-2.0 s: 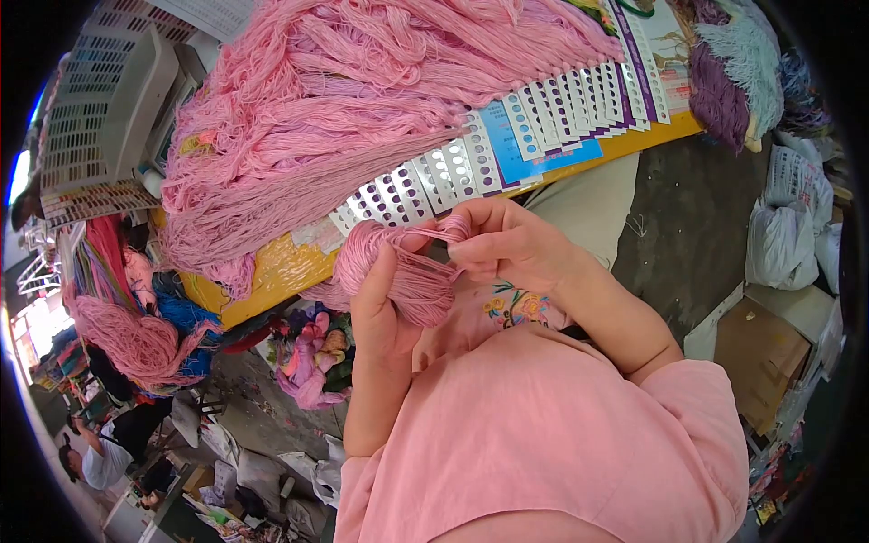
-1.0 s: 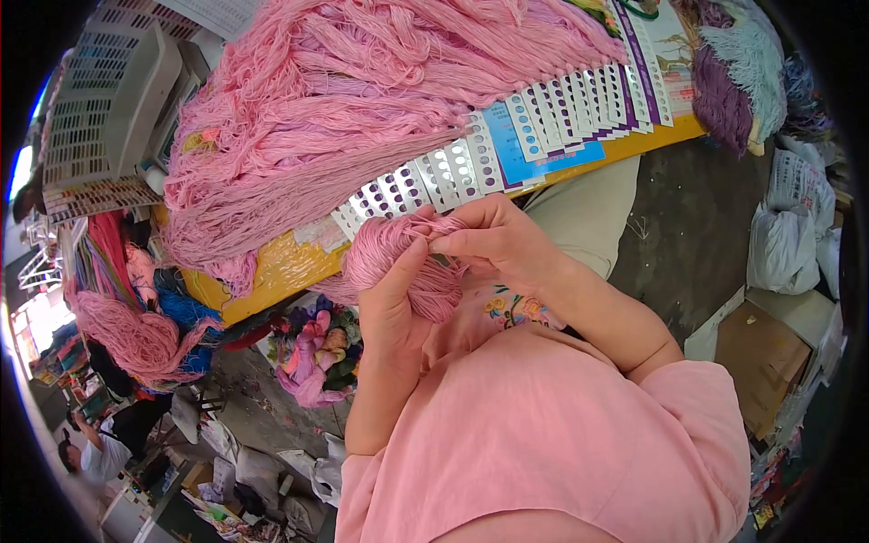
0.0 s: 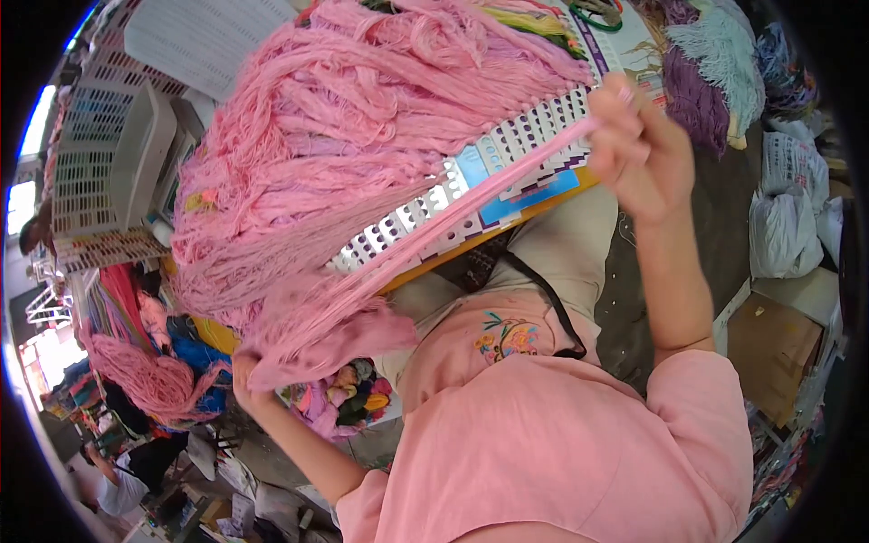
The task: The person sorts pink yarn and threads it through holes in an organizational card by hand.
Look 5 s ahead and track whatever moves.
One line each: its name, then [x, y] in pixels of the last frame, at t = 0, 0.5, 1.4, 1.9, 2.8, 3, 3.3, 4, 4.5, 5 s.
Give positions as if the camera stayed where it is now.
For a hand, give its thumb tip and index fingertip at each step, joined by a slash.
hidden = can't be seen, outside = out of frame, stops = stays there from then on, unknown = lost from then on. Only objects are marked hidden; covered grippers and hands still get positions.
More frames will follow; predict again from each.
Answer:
pink yarn skein: [306, 339] [290, 308] [380, 218] [423, 214] [430, 197] [430, 182] [439, 178] [299, 249] [361, 229] [181, 390]
bunch of pink yarn strands: [523, 166] [635, 203] [547, 105] [531, 129] [523, 136] [516, 141] [498, 132] [385, 188] [393, 190] [314, 227]
white and purple punched card: [497, 164] [497, 164] [497, 169] [489, 179] [492, 188] [491, 185] [493, 187] [497, 192] [493, 188] [489, 191]
left hand: [231, 362]/[229, 356] [217, 278]/[219, 290] [455, 157]/[464, 161] [477, 164]/[480, 174] [446, 168]/[454, 166] [457, 161]/[470, 149] [454, 147]/[469, 150] [276, 191]/[271, 179] [342, 181]/[340, 174] [123, 425]/[117, 414]
right hand: [646, 103]/[637, 107] [657, 21]/[646, 20] [506, 129]/[509, 126] [496, 193]/[497, 151] [505, 167]/[502, 147] [510, 157]/[506, 143] [508, 154]/[500, 153] [491, 159]/[486, 155] [485, 169]/[481, 141] [480, 174]/[476, 139]

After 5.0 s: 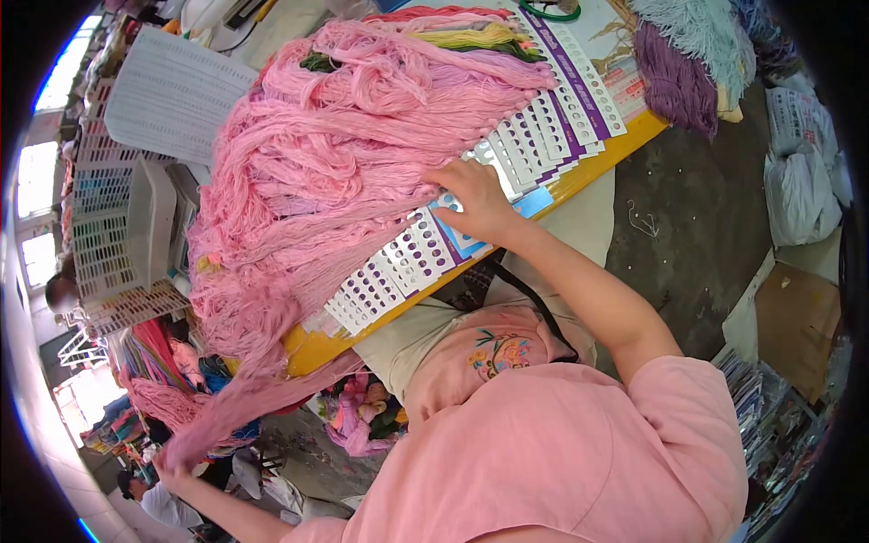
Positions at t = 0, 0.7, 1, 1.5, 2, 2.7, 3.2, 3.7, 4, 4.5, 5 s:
pink yarn skein: [217, 421] [333, 396] [328, 399] [334, 392] [337, 378] [340, 373] [347, 371] stops
bunch of pink yarn strands: [319, 265] [317, 235] stops
left hand: [167, 456]/[161, 447] [303, 386]/[311, 379] [314, 389]/[321, 381] [323, 393]/[349, 348] [347, 368]/[354, 341] [345, 358]/[361, 341] [344, 356]/[363, 337] [351, 357]/[372, 334] [345, 367]/[369, 342] [347, 362]/[370, 335] [348, 360]/[366, 336]
right hand: [442, 212]/[432, 178] outside outside [368, 376]/[366, 373] [372, 356]/[368, 362] [368, 354]/[364, 354] [375, 353]/[362, 346] [381, 355]/[378, 358] [386, 349]/[380, 349] [379, 368]/[372, 365] [389, 353]/[383, 351]

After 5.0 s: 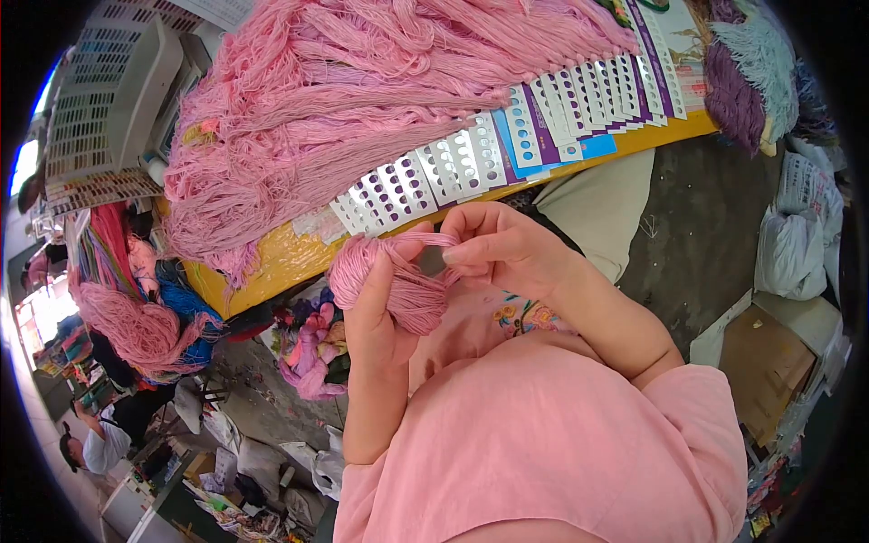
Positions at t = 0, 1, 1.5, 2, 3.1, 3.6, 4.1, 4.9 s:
pink yarn skein: [384, 278] [382, 279] [385, 275] [385, 280] [381, 289] [299, 283] [217, 345] [352, 174]
bunch of pink yarn strands: [437, 240] [432, 235] [433, 244] [443, 243] [442, 247] [595, 154] [720, 198] [741, 18]
left hand: [381, 256]/[409, 230] [398, 260]/[399, 238] [402, 254]/[395, 235] [381, 264]/[412, 248] [381, 279]/[400, 262] [227, 285]/[228, 280] [179, 333]/[182, 317] [320, 129]/[346, 117]
right hand: [453, 250]/[442, 247] [435, 255]/[431, 254] [429, 268]/[417, 269] [457, 259]/[449, 254] [462, 264]/[453, 268] [683, 133]/[672, 136] unknown

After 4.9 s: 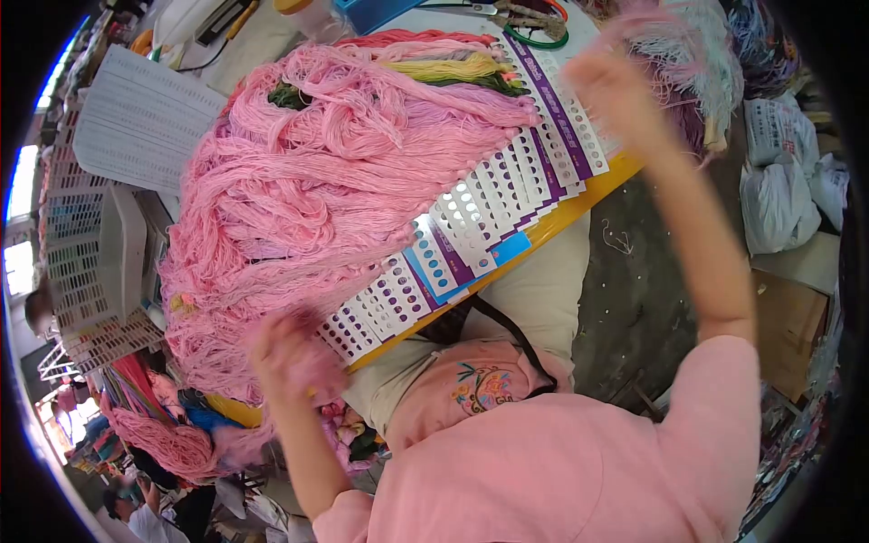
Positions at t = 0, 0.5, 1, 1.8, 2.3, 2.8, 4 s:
pink yarn skein: [296, 356] [384, 250] [379, 244] [386, 245] [359, 302] [316, 297] [245, 471]
bunch of pink yarn strands: [638, 34] [518, 119] [503, 148] [482, 168] [393, 245] [374, 257] [270, 311]
white and purple punched card: [464, 242] [449, 247] [452, 250] [459, 248] [465, 255] [465, 255] [435, 259]
left hand: [263, 325]/[277, 313] [429, 240]/[434, 246] [421, 236]/[423, 234] [411, 233]/[423, 228] [317, 253]/[341, 246] [329, 262]/[319, 249] [224, 474]/[223, 450]
right hand: [572, 91]/[561, 77] [463, 212]/[463, 198] [455, 244]/[445, 217] [456, 213]/[443, 201] [439, 228]/[433, 216] [442, 230]/[434, 226] [420, 256]/[411, 234]

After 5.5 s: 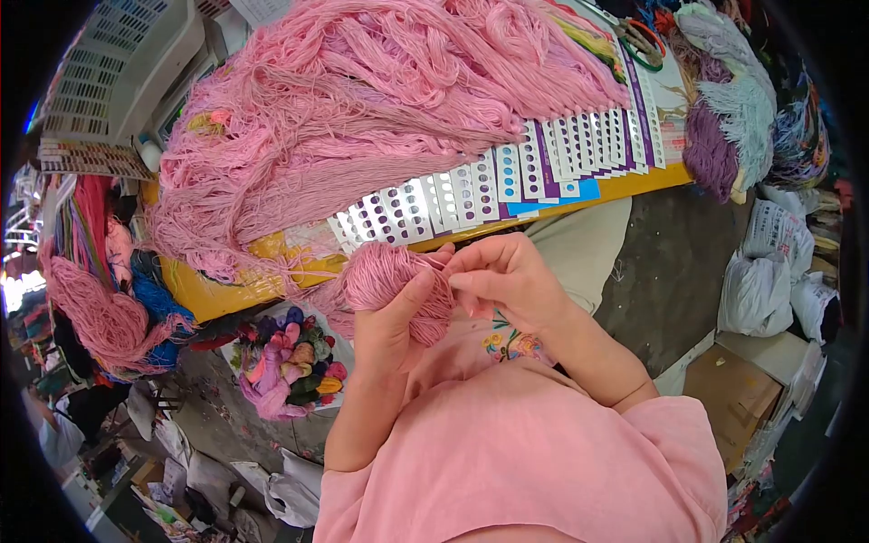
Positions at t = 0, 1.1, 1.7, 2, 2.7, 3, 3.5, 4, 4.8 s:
pink yarn skein: [391, 285] [400, 292] [406, 293] [408, 293] [411, 295] stops
bunch of pink yarn strands: hidden [453, 256] [459, 265] [460, 265] [461, 275] [471, 271] [475, 274] stops
left hand: [426, 277]/[429, 254] [403, 272]/[437, 254] [427, 278]/[429, 255] [417, 278]/[420, 257] [438, 289]/[431, 268] [436, 290]/[432, 274] [413, 284]/[446, 274] [417, 277]/[454, 268] [434, 290]/[444, 269]
right hand: [460, 277]/[451, 276] [476, 274]/[455, 264] [467, 280]/[458, 279] [470, 277]/[464, 278] [461, 297]/[449, 288] [484, 287]/[480, 281] [475, 294]/[457, 280] [472, 306]/[458, 297] [488, 301]/[485, 299]

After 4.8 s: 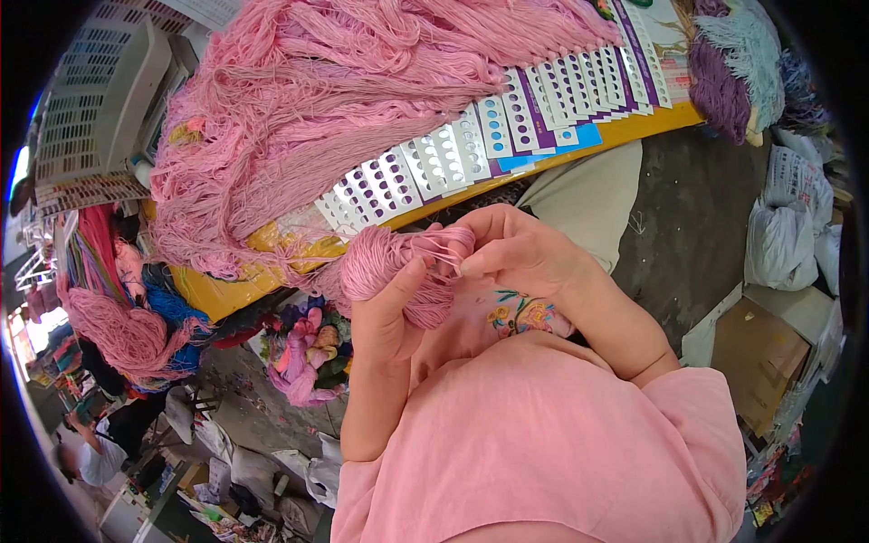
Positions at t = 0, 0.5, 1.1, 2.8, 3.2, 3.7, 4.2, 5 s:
pink yarn skein: [391, 271] [390, 275] [396, 266] [299, 212] [480, 89] [477, 92] [476, 84] [493, 89]
bunch of pink yarn strands: [456, 239] [455, 230] [456, 224] [718, 32] [633, 39] [617, 52] [615, 57] [594, 59]
white and purple punched card: [553, 107] [553, 107] [553, 107] [553, 107] [553, 113] [553, 116] [558, 115] [566, 119]
left hand: [409, 262]/[423, 238] [381, 258]/[428, 224] [411, 251]/[418, 221] [250, 165]/[271, 144] [542, 90]/[542, 101] [530, 89]/[534, 94] [504, 79]/[505, 82] [511, 64]/[513, 74]
right hand: [468, 269]/[465, 266] [442, 250]/[432, 253] [450, 251]/[441, 249] [654, 24]/[645, 27] [562, 82]/[569, 79] [557, 112]/[550, 85] [560, 102]/[555, 80] [553, 84]/[550, 84]

